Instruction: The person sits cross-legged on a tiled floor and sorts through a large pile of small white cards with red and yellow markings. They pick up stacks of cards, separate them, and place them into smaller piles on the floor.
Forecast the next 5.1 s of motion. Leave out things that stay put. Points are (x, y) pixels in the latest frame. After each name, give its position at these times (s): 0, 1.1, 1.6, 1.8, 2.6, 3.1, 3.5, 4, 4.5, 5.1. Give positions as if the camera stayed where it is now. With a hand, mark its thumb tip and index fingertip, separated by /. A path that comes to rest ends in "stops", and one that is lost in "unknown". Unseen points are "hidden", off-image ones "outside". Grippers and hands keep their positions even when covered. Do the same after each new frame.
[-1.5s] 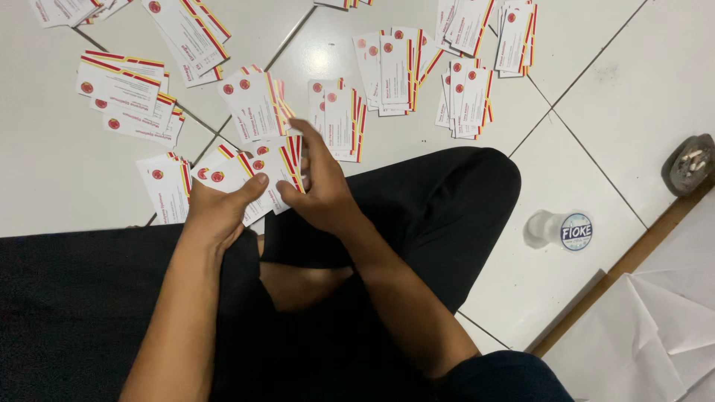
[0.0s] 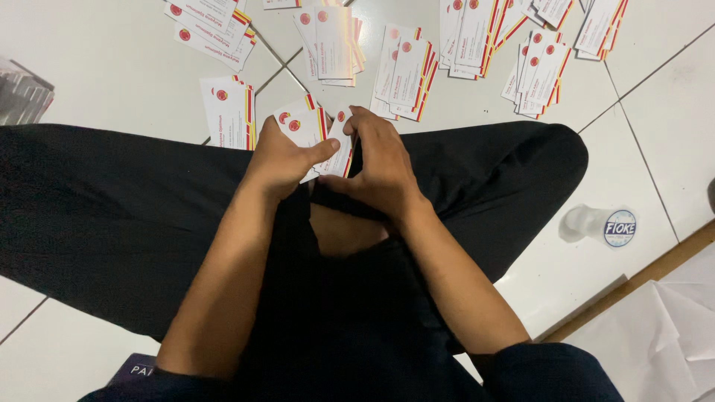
handheld stack of white cards: (307, 132) (316, 119) (309, 122) (309, 123) (315, 129) (312, 125) (312, 133) (309, 132) stops
small batch of white cards: hidden hidden hidden hidden hidden hidden hidden hidden (369, 121) (431, 89)
left hand: (343, 138)/(330, 130) (339, 114)/(333, 103) (337, 123)/(333, 105) (336, 110)/(334, 107) (326, 110)/(335, 116) (324, 114)/(329, 111) (328, 127)/(327, 126) (330, 121)/(334, 121) (346, 133)/(334, 115) (340, 110)/(336, 128)
right hand: (323, 180)/(349, 133) (337, 157)/(357, 113) (349, 141)/(358, 126) (345, 141)/(352, 123) (350, 131)/(356, 112) (361, 117)/(358, 99) (359, 113)/(356, 107) (354, 112)/(356, 105) (362, 114)/(367, 97) (443, 94)/(445, 82)

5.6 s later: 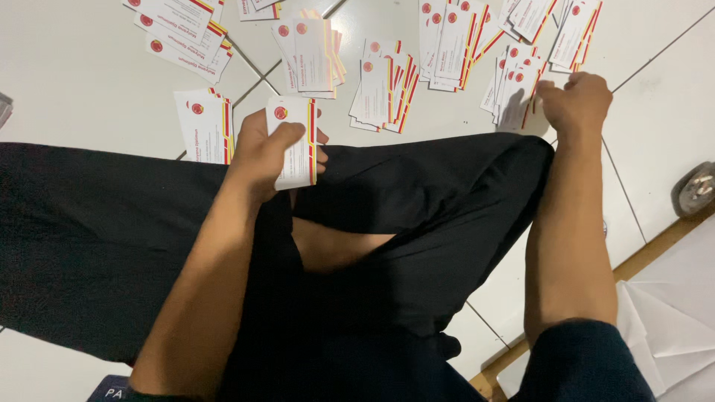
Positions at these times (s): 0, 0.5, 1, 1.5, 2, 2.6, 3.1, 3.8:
handheld stack of white cards: (292, 141) (303, 142) (298, 137) (291, 135) (281, 127) (280, 133) (281, 129) (302, 145)
left hand: (301, 130)/(318, 124) (315, 125)/(313, 122) (316, 131)/(313, 114) (312, 129)/(302, 103) (303, 125)/(298, 96) (312, 128)/(295, 108) (316, 121)/(305, 103) (340, 152)/(334, 127)
right hand: (541, 83)/(562, 82) (316, 153)/(327, 129) (337, 138)/(349, 120) (352, 135)/(357, 108) (352, 133)/(354, 105) (329, 145)/(338, 115) (338, 141)/(350, 111) (339, 142)/(353, 114)

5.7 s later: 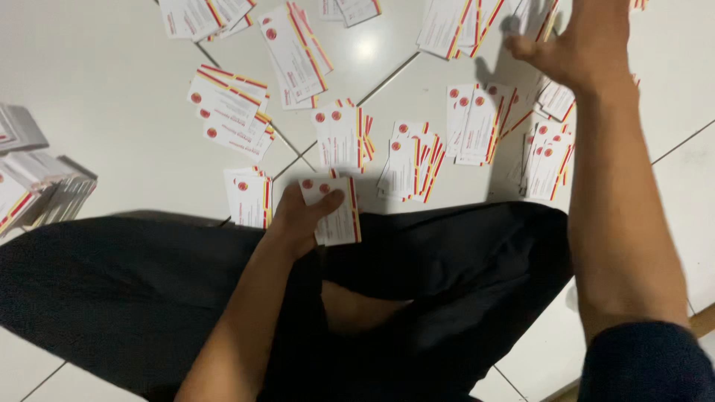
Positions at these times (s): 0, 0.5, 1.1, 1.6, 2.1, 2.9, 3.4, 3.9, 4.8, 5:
handheld stack of white cards: (333, 209) (347, 204) (328, 217) (322, 219) (316, 209) (302, 213) (314, 216) (327, 237) (318, 234) (315, 235)
small batch of white cards: hidden hidden hidden hidden hidden (359, 212) (357, 220) (370, 211) (354, 224) (356, 232)
left hand: (342, 192)/(335, 196) (328, 198)/(334, 188) (340, 219)/(330, 191) (332, 207)/(326, 186) (331, 207)/(327, 182) (327, 211)/(314, 189) (343, 215)/(331, 198) (346, 246)/(337, 227) (356, 252)/(352, 221) (349, 244)/(346, 219)

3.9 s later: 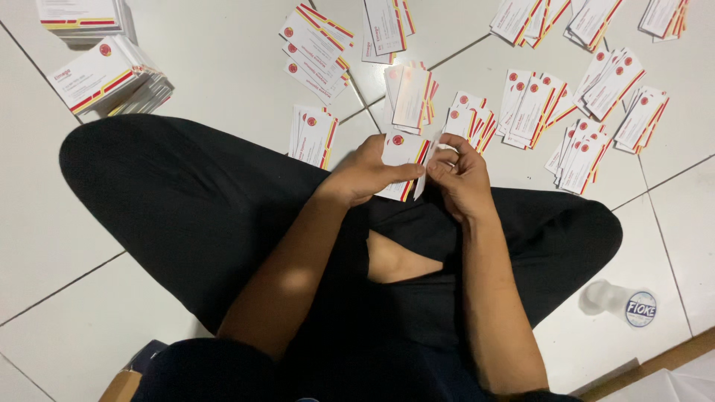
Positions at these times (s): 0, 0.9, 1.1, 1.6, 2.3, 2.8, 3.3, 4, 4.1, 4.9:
handheld stack of white cards: (403, 163) (399, 155) (396, 156) (407, 167) (412, 177) (404, 161) (426, 175) (412, 178) (404, 174) (413, 155)
small batch of white cards: (427, 165) (418, 168) (427, 167) (432, 162) (434, 168) (419, 176) (439, 165) (461, 154) (535, 127) (655, 94)
left hand: (424, 170)/(412, 158) (437, 171)/(430, 150) (432, 163)/(425, 148) (437, 182)/(438, 162) (442, 177)/(436, 174) (443, 157)/(434, 151) (461, 188)/(450, 178) (438, 174)/(430, 180) (426, 162)/(426, 175) (418, 145)/(428, 122)
right hand: (425, 164)/(436, 144) (422, 167)/(426, 165) (420, 184)/(435, 162) (408, 198)/(439, 161) (415, 202)/(445, 167) (405, 208)/(431, 174) (423, 194)/(453, 167) (453, 176)/(485, 153) (522, 153)/(553, 133) (604, 118)/(623, 107)

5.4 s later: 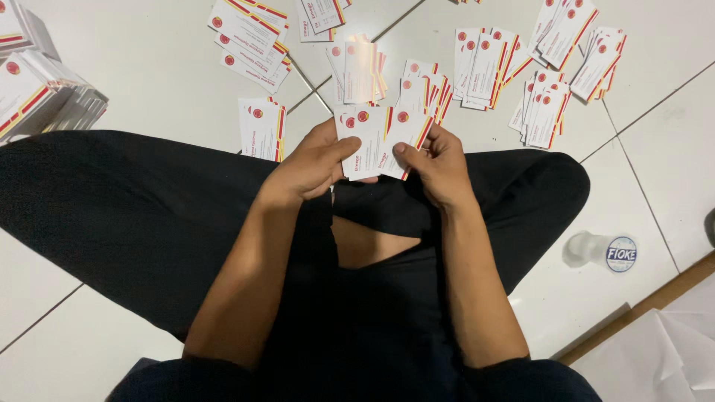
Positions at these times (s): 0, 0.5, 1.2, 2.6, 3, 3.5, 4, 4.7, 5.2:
handheld stack of white cards: (366, 141) (357, 138) (344, 130) (329, 116) (335, 117) (311, 107) (306, 101) (336, 121) (338, 122)
small batch of white cards: hidden hidden hidden (380, 133) (384, 135) (370, 74) (353, 48) (326, 6) (326, 6)
left hand: (364, 137)/(378, 121) (362, 135)/(368, 118) (359, 137)/(356, 112) (362, 132)/(346, 101) (371, 134)/(352, 111) (330, 92)/(327, 93) (295, 76)/(297, 62) (343, 111)/(336, 88) (342, 114)/(345, 96)
right hand: (387, 140)/(397, 129) (385, 145)/(393, 130) (389, 133)/(394, 118) (377, 135)/(384, 113) (380, 137)/(390, 119) (367, 72)/(366, 49) unknown

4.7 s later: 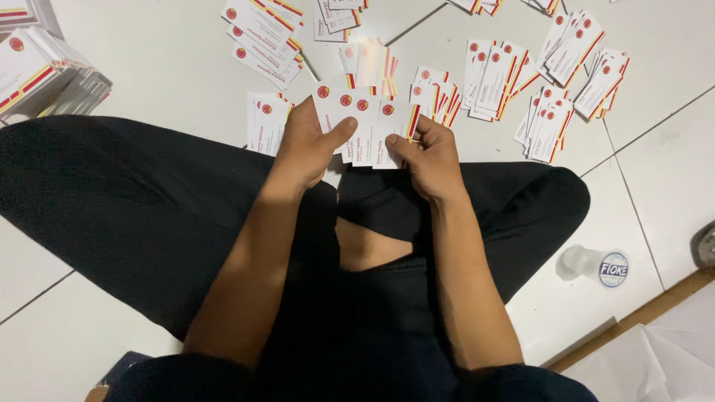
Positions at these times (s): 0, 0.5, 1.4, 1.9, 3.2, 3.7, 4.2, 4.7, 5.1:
handheld stack of white cards: (349, 125) (350, 126) (338, 122) (343, 128) (341, 133) (352, 137) (368, 155) (354, 142) (356, 152)
small batch of white cards: hidden hidden (384, 137) (410, 126) (375, 138) (378, 148) (394, 146) (382, 160) (387, 158)
left hand: (357, 116)/(351, 92) (354, 119)/(358, 101) (340, 102)/(350, 95) (354, 112)/(349, 96) (381, 135)/(370, 128) (389, 144)/(382, 135) (404, 168)/(398, 147) (396, 129)/(380, 123) (400, 141)/(383, 134)
right hand: (380, 133)/(387, 123) (394, 137)/(401, 116) (386, 138)/(388, 124) (414, 129)/(417, 114) (378, 147)/(398, 129) (373, 189)/(386, 147) (372, 186)/(402, 145) (365, 198)/(391, 154) (371, 188)/(395, 151)

